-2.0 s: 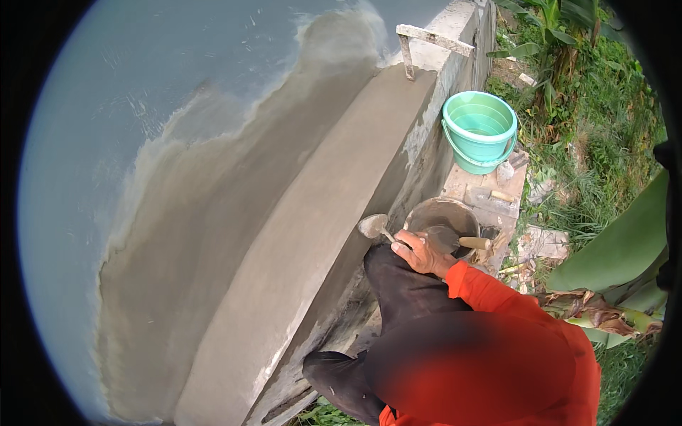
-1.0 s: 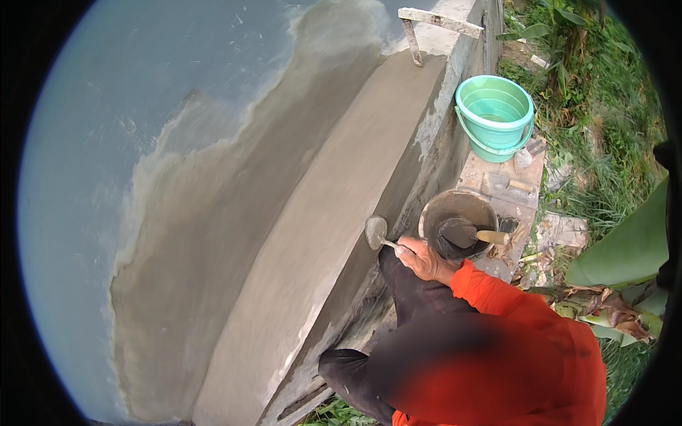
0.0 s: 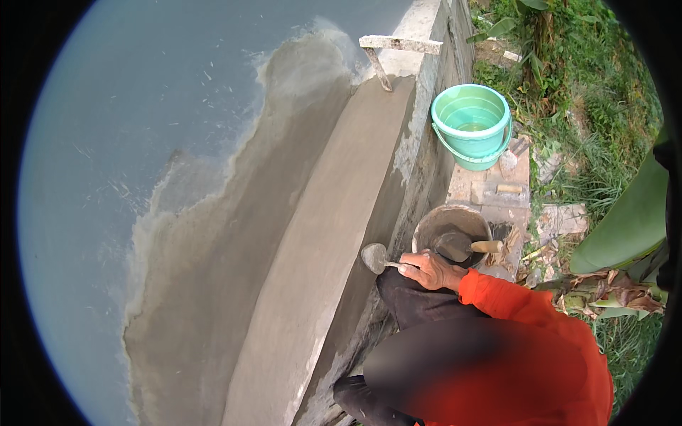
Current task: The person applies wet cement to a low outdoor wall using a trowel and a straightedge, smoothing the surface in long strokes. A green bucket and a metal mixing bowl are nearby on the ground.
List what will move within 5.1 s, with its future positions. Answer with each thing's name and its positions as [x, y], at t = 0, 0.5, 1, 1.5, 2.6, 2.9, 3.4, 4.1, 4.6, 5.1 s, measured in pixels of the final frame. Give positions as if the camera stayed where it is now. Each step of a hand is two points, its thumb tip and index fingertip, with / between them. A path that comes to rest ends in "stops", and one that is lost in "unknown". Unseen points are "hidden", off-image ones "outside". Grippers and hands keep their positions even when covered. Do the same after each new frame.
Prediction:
small pointed metal trowel: [385, 262] [408, 168] [397, 201] [411, 146] [412, 175] [408, 138] [391, 223] [406, 158] [423, 94] [412, 189]
right hand: [400, 264]/[405, 265] [422, 172]/[422, 186] [414, 203]/[417, 218] [425, 148]/[427, 163] [429, 181]/[434, 196] [417, 137]/[434, 144] [396, 220]/[417, 214] [417, 154]/[424, 150] [430, 90]/[440, 96] [433, 174]/[444, 180]

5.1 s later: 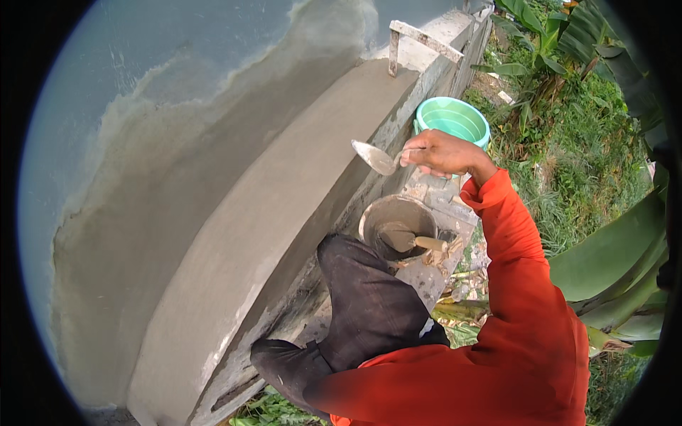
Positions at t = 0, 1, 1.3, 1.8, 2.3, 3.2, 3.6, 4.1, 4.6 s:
small pointed metal trowel: [387, 164] [388, 225] [385, 227] [429, 213] [177, 333] outside outside stops
right hand: [412, 157]/[419, 167] [394, 225]/[400, 227] [399, 228]/[403, 227] [422, 224]/[416, 209] [212, 344]/[199, 329] outside outside outside outside

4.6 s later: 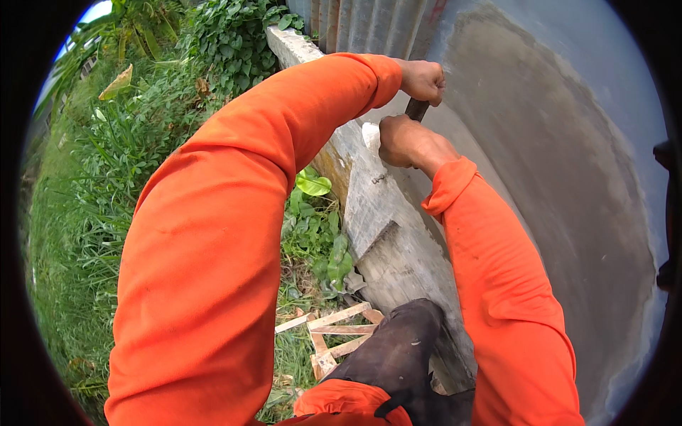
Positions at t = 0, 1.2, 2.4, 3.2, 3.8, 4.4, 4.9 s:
small pointed metal trowel: [374, 140] [419, 180] [393, 174] [386, 151] [381, 136] [418, 187] [414, 165]
right hand: [396, 149]/[396, 149] [434, 189]/[443, 193] [407, 201]/[410, 204] [414, 210]/[414, 210] [395, 140]/[402, 143] [440, 199]/[440, 198] [430, 172]/[437, 176]

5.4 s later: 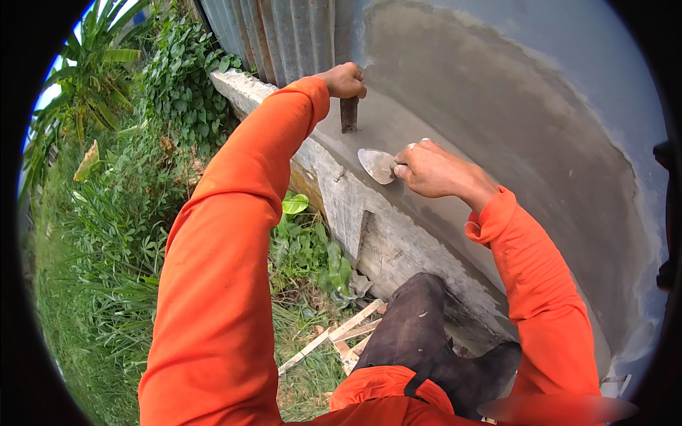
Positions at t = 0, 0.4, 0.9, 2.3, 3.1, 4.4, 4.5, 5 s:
small pointed metal trowel: [388, 168] [421, 198] [338, 207] [378, 230] [384, 229] [396, 179] [384, 170] [368, 214]
right hand: [402, 170]/[411, 173] [440, 203]/[445, 201] [334, 228]/[341, 219] [367, 244]/[364, 239] [374, 250]/[369, 248] [413, 188]/[428, 200] [398, 178]/[416, 190] [361, 237]/[369, 230]

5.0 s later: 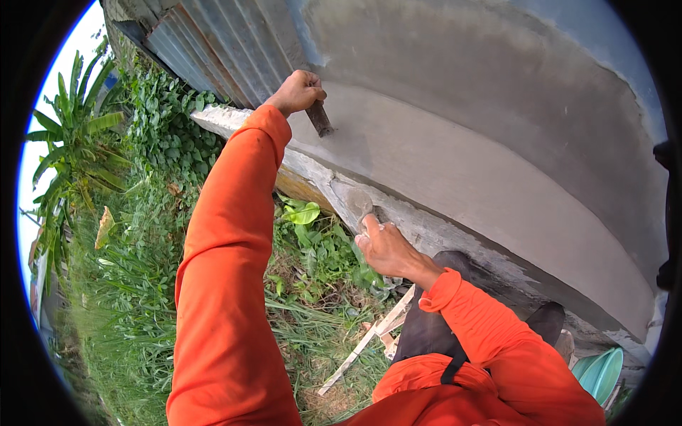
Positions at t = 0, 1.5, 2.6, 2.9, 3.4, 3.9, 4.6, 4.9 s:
small pointed metal trowel: [363, 211] [564, 390] [540, 361] [563, 364] [547, 278] [380, 168] [367, 158] [384, 140]
left hand: [322, 96]/[316, 99] [292, 78]/[296, 84] [296, 81]/[295, 86] [299, 84]/[296, 87] [315, 74]/[318, 84] [322, 73]/[326, 84] stops
right hand: [362, 236]/[369, 226] [559, 398]/[562, 394] [538, 373]/[541, 367] [549, 383]/[560, 373] [540, 310]/[543, 291] [400, 166]/[412, 176] [377, 151]/[395, 160] [392, 135]/[411, 145]

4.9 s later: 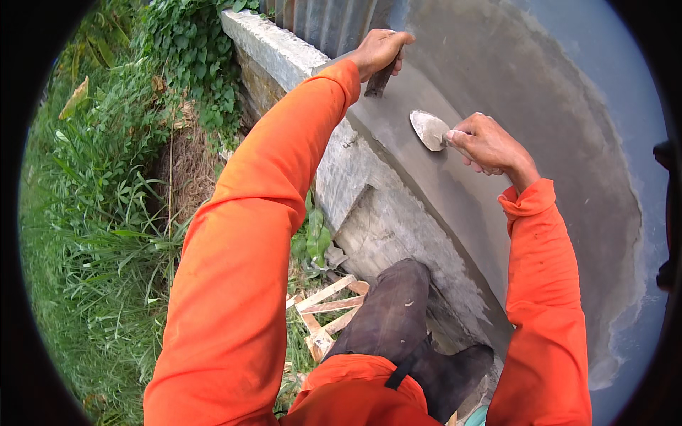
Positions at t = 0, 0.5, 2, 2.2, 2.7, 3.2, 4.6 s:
small pointed metal trowel: [439, 135] [376, 187] [379, 192] [372, 191] [360, 179] [377, 166] [395, 212]
left hand: [412, 39]/[406, 51] [410, 39]/[406, 51] [409, 38]/[401, 49] [407, 38]/[401, 50] [407, 38]/[400, 49] [403, 36]/[397, 47] [398, 34]/[395, 44]
right hand: [450, 135]/[461, 155] [368, 206]/[378, 203] [367, 215]/[380, 207] [361, 209]/[376, 195] [343, 199]/[348, 199] [356, 172]/[360, 177] [378, 233]/[391, 231]

